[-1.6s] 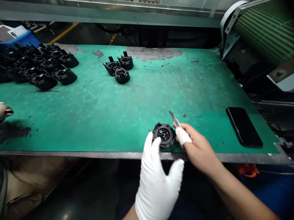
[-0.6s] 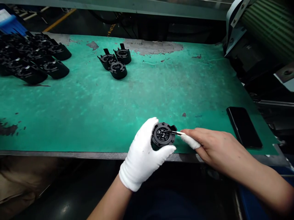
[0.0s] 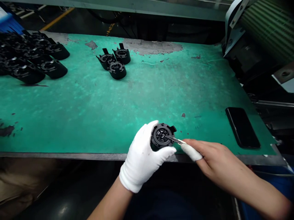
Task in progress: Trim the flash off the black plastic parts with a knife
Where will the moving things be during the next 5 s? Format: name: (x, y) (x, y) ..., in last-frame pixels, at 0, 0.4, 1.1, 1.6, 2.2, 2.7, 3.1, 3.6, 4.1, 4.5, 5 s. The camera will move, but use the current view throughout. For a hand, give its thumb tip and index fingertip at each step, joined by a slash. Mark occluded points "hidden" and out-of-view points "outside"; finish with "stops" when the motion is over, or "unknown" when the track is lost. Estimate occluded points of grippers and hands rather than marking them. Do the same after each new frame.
round black plastic part: (162, 136) (162, 136) (161, 137) (162, 137) (162, 137) (158, 133) (158, 132) (160, 138) stops
small trimming knife: (179, 142) (173, 149) (174, 137) (177, 133) (177, 140) (178, 139) (176, 133) (178, 147) (175, 148) (174, 146) (173, 146)
left hand: (173, 148)/(160, 123) (173, 147)/(157, 123) (172, 146)/(158, 125) (174, 145)/(160, 127) (177, 143)/(158, 131) (166, 146)/(158, 119) (165, 145)/(159, 118) (175, 151)/(157, 126) stops
right hand: (193, 150)/(179, 145) (185, 159)/(173, 157) (187, 144)/(178, 134) (189, 140)/(179, 133) (193, 149)/(183, 139) (192, 142)/(179, 136) (192, 137)/(178, 132) (195, 157)/(177, 147) (192, 158)/(173, 149) (189, 156)/(172, 146) (191, 155)/(172, 146)

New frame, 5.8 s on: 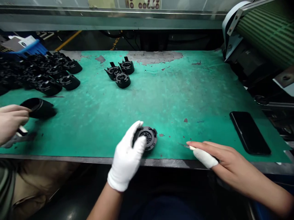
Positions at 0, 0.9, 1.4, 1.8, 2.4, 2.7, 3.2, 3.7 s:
round black plastic part: (146, 139) (164, 147) (165, 148) (166, 148) (169, 152) stops
small trimming knife: (191, 148) (180, 147) (179, 146) (178, 145) (190, 158) (187, 159) (185, 161) (183, 159)
left hand: (145, 138)/(138, 122) (171, 154)/(159, 132) (174, 153)/(159, 133) (175, 151)/(161, 134) (176, 160)/(164, 136) (177, 160)/(165, 136) (179, 162)/(172, 135) (179, 164)/(174, 136)
right hand: (209, 156)/(188, 146) (197, 154)/(181, 144) (191, 154)/(180, 144) (189, 152)/(180, 143) (205, 170)/(188, 160) (207, 171)/(184, 157) (209, 175)/(183, 161) (203, 171)/(182, 158)

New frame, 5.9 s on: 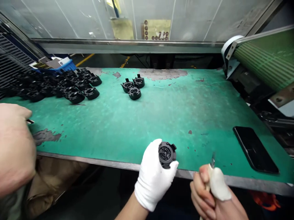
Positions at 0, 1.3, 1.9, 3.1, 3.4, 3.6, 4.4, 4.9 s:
round black plastic part: (166, 154) (152, 143) (151, 145) (164, 174) (164, 175) (165, 174) (172, 197) (159, 175)
small trimming knife: (213, 165) (169, 150) (180, 145) (174, 173) (173, 174) (172, 172) (184, 183) (172, 178)
left hand: (170, 160)/(159, 139) (160, 150)/(146, 129) (158, 150)/(146, 130) (168, 179)/(162, 165) (166, 180)/(161, 165) (168, 178)/(163, 166) (176, 201)/(158, 162) (165, 174)/(161, 163)
right hand: (212, 168)/(202, 184) (181, 153)/(168, 146) (175, 153)/(169, 143) (179, 174)/(173, 190) (176, 174)/(171, 191) (175, 174)/(178, 192) (173, 190)/(165, 186) (178, 182)/(169, 195)

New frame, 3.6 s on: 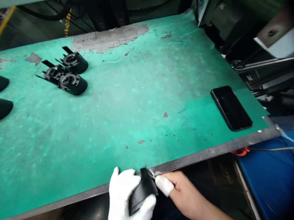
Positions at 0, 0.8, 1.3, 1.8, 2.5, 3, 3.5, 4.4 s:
round black plastic part: (143, 191) outside (135, 199) (133, 196) (134, 196) (135, 196) (135, 196) (135, 198)
small trimming knife: (154, 176) (165, 205) (153, 190) (150, 184) (151, 182) (151, 182) (152, 184) (147, 183)
left hand: (148, 193)/(139, 181) outside/(127, 189) (145, 187)/(133, 183) (144, 186)/(136, 187) (144, 185)/(137, 189) unknown
right hand: (157, 180)/(164, 197) outside (159, 197)/(154, 212) (155, 188)/(147, 199) (156, 184)/(164, 200) (155, 182)/(161, 199) (155, 185)/(150, 196) (153, 184)/(161, 200)

